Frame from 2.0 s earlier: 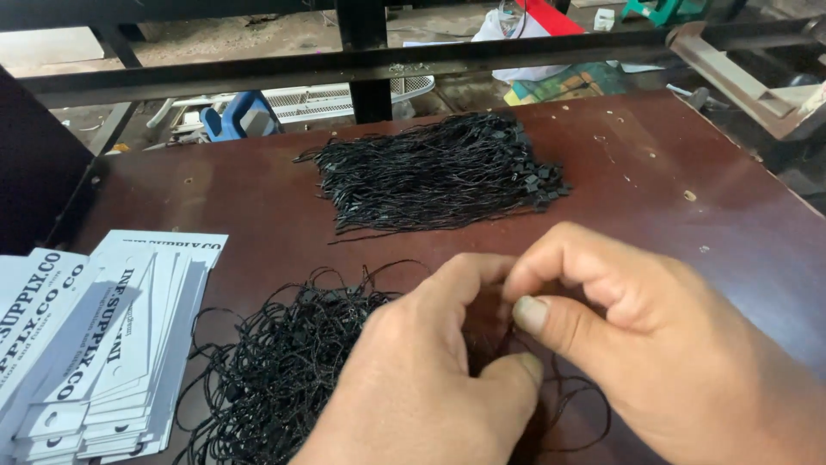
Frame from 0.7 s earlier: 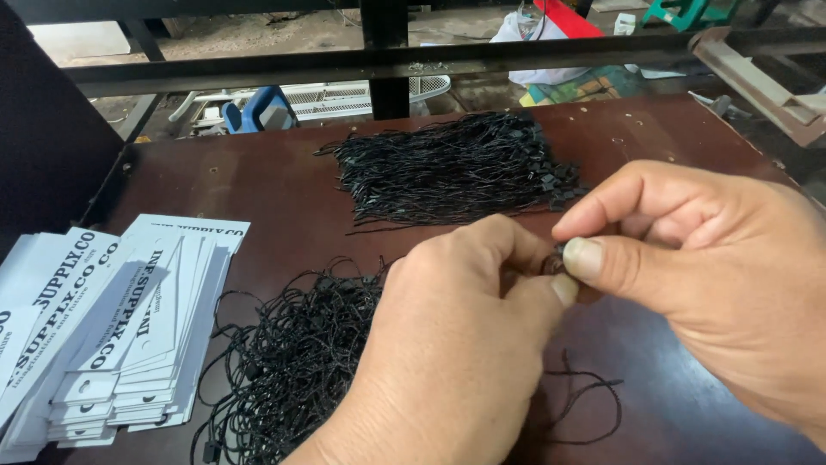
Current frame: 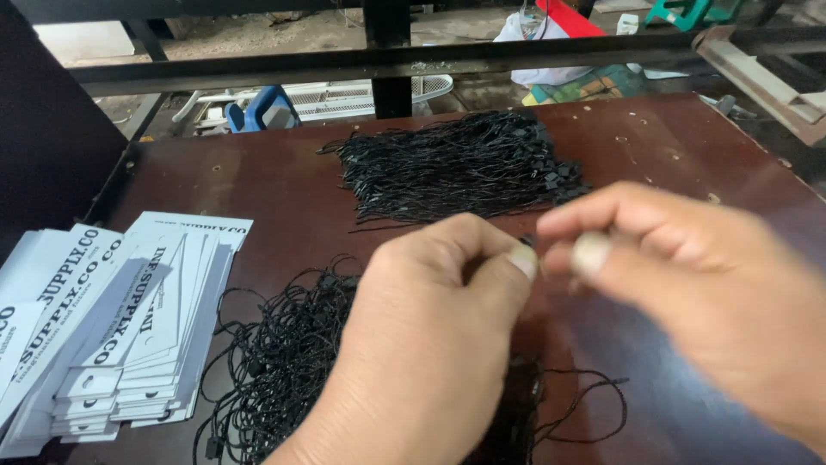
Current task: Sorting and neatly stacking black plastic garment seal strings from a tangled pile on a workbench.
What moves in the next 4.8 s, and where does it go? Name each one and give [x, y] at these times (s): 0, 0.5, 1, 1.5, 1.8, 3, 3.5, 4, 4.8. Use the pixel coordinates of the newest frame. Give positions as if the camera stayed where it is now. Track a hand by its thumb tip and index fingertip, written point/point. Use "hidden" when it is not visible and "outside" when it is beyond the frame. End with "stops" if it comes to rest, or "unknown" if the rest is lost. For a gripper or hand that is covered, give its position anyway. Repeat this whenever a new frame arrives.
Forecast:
black plastic seal string: [532, 247] [571, 221] [553, 207] [480, 148] [464, 150] hidden hidden hidden hidden
left hand: [530, 282]/[546, 306] [517, 271]/[515, 311] [452, 293]/[455, 316] [364, 154]/[352, 190] [358, 155]/[358, 174] [429, 320]/[421, 323] [446, 318]/[428, 308] [441, 340]/[438, 348] [480, 388]/[464, 327]
right hand: [579, 239]/[529, 238] [631, 165]/[625, 170] [654, 111]/[647, 113] [597, 118]/[600, 126] [565, 130]/[570, 139] [537, 334]/[533, 338] [542, 326]/[530, 322] [537, 327]/[515, 319] [555, 410]/[540, 405]

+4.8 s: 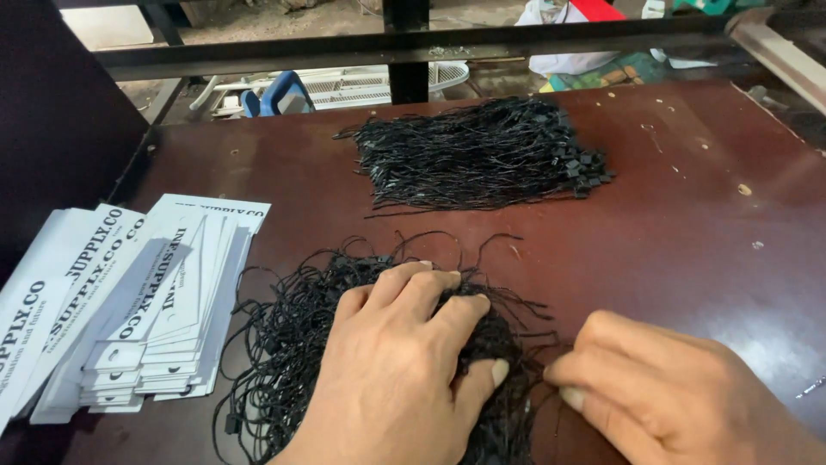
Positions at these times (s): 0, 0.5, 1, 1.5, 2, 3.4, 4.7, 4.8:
black plastic seal string: [542, 384] [541, 415] [563, 328] [557, 214] [525, 248] [479, 130] hidden hidden
left hand: [495, 368]/[480, 307] [501, 344]/[481, 291] [609, 349]/[567, 239] [474, 284]/[483, 265] [391, 268]/[406, 277] [370, 148]/[378, 161] [485, 342]/[458, 312] [479, 334]/[454, 316]
right hand: [571, 392]/[555, 387] [552, 424]/[567, 431] [583, 321]/[569, 321] [697, 212]/[693, 207] [666, 228]/[660, 227] [588, 114]/[580, 106] [546, 354]/[562, 372] [552, 336]/[569, 361]

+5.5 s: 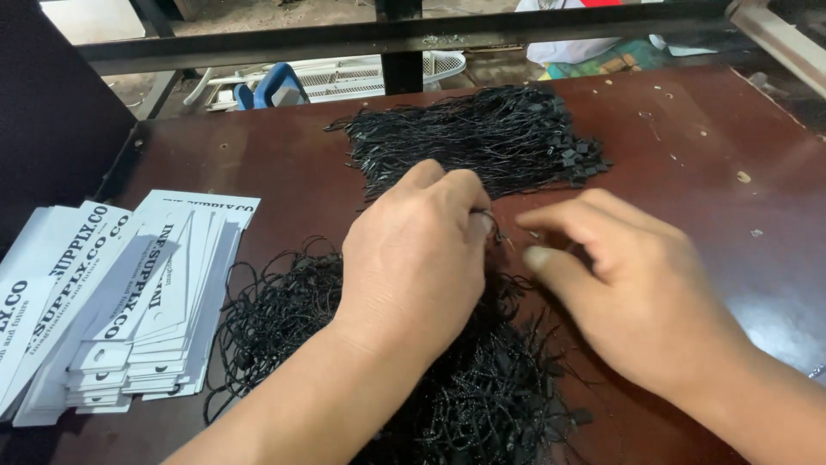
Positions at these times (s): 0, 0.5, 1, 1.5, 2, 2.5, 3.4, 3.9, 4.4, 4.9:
black plastic seal string: hidden hidden hidden [579, 303] [583, 279] [606, 280] [615, 211] [631, 184] [596, 169] [490, 114]
left hand: [468, 221]/[468, 226] [452, 214]/[464, 215] [518, 276]/[492, 233] [492, 281]/[475, 251] [494, 279]/[470, 256] [503, 299]/[485, 261] [639, 238]/[579, 150] [577, 264]/[585, 286] [489, 215]/[501, 239] [369, 128]/[379, 143]
right hand: [534, 260]/[516, 230] [521, 273]/[513, 252] [572, 317]/[570, 309] [597, 297]/[596, 304] [606, 288]/[591, 276] [626, 269]/[610, 260] [632, 169]/[599, 167] [709, 98]/[717, 93] [710, 109]/[714, 107] [610, 100]/[615, 95]

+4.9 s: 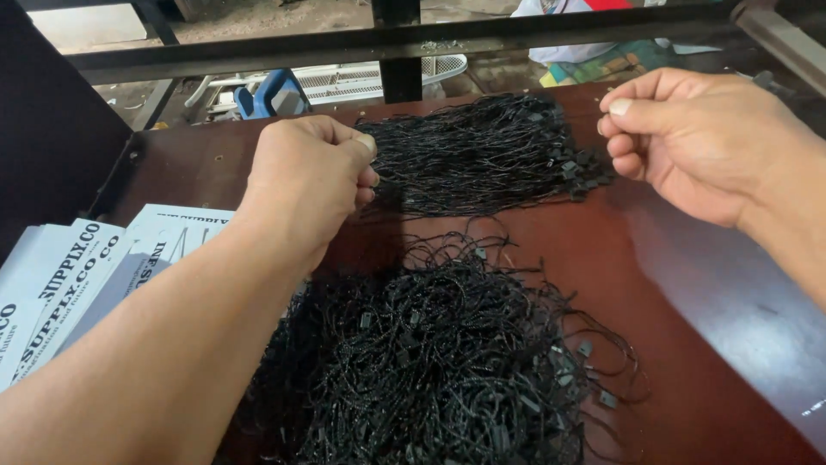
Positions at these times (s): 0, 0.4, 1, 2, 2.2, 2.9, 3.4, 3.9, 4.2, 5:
black plastic seal string: [488, 129] [474, 122] [466, 130] hidden hidden hidden hidden hidden hidden hidden
black plastic seal string: hidden hidden hidden hidden hidden hidden [499, 272] [531, 268] [551, 274] [557, 271]
left hand: [365, 144]/[375, 160] [362, 137]/[368, 156] [357, 149]/[368, 160] [477, 307]/[473, 324] [483, 314]/[473, 323] [456, 284]/[453, 289] [462, 282]/[454, 289] [466, 282]/[461, 287] [507, 288]/[487, 234] [547, 272]/[543, 271]
right hand: [611, 114]/[617, 109] [577, 104]/[584, 104] [562, 111]/[563, 112] [541, 284]/[519, 258] [534, 291]/[509, 273] [504, 282]/[489, 267] [516, 286]/[528, 278] [548, 264]/[557, 265] [553, 258]/[541, 267] [559, 251]/[569, 249]

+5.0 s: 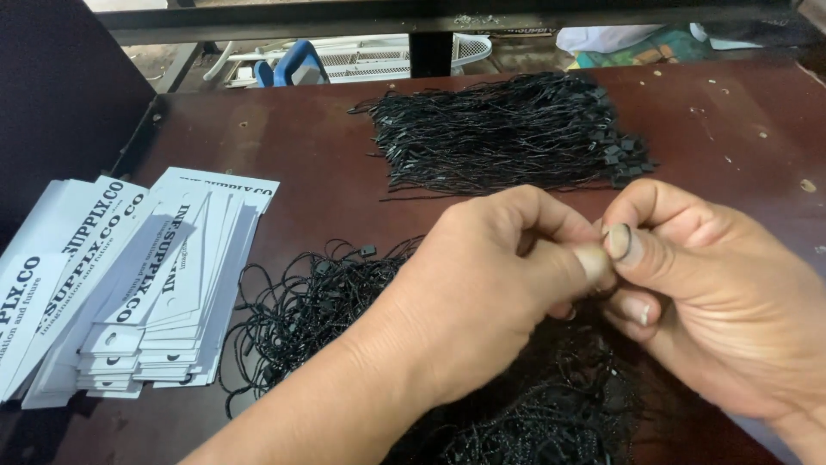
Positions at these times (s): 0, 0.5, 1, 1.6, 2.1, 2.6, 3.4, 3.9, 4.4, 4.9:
black plastic seal string: [607, 258] [608, 272] [596, 272] [593, 248] [589, 241] [596, 237] [649, 146] [532, 203] [510, 107] hidden
left hand: [603, 258]/[596, 257] [617, 253]/[587, 257] [596, 267]/[582, 278] [590, 253]/[572, 269] [592, 239]/[576, 264] [585, 222]/[577, 264] [576, 171]/[585, 198] [394, 192]/[413, 207] [392, 109]/[391, 122] [384, 115]/[383, 104]
right hand: [606, 238]/[617, 238] [605, 255]/[609, 231] [606, 272]/[606, 245] [610, 262]/[602, 249] [618, 257]/[603, 218] [611, 234]/[604, 241] [725, 115]/[709, 108] [667, 200]/[663, 192] [627, 107]/[629, 107] [649, 99]/[648, 85]

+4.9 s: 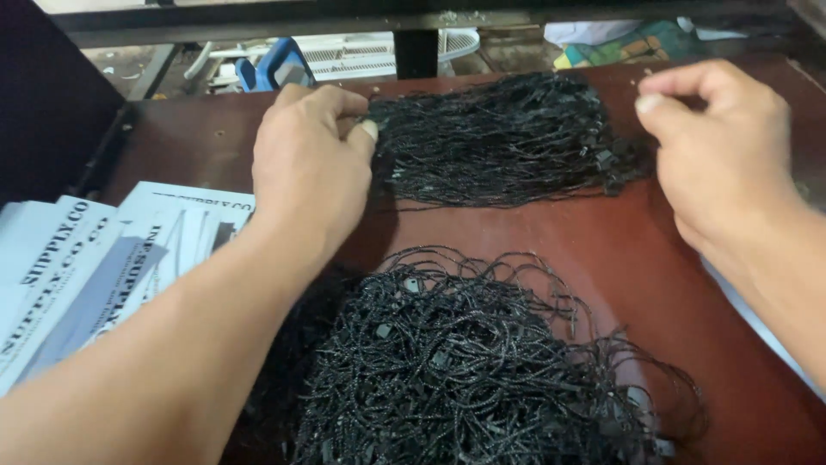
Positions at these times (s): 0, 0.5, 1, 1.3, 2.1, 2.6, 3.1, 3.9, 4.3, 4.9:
black plastic seal string: hidden hidden hidden hidden hidden hidden [540, 301] [565, 288] [582, 269] [608, 268]
left hand: [367, 125]/[366, 112] [507, 311]/[486, 309] [495, 302]/[480, 302] [492, 303]/[480, 298] [596, 333]/[547, 293] [522, 322]/[502, 325] [541, 331]/[531, 303] [530, 313]/[518, 272] [524, 315]/[521, 292] [604, 291]/[594, 278]
right hand: [643, 102]/[642, 88] [575, 310]/[565, 316] [584, 314]/[589, 334] [575, 357]/[572, 340] [634, 294]/[615, 266] [546, 297]/[532, 295] [541, 316]/[534, 320] [583, 289]/[552, 280] [612, 273]/[587, 253] [605, 238]/[611, 245]

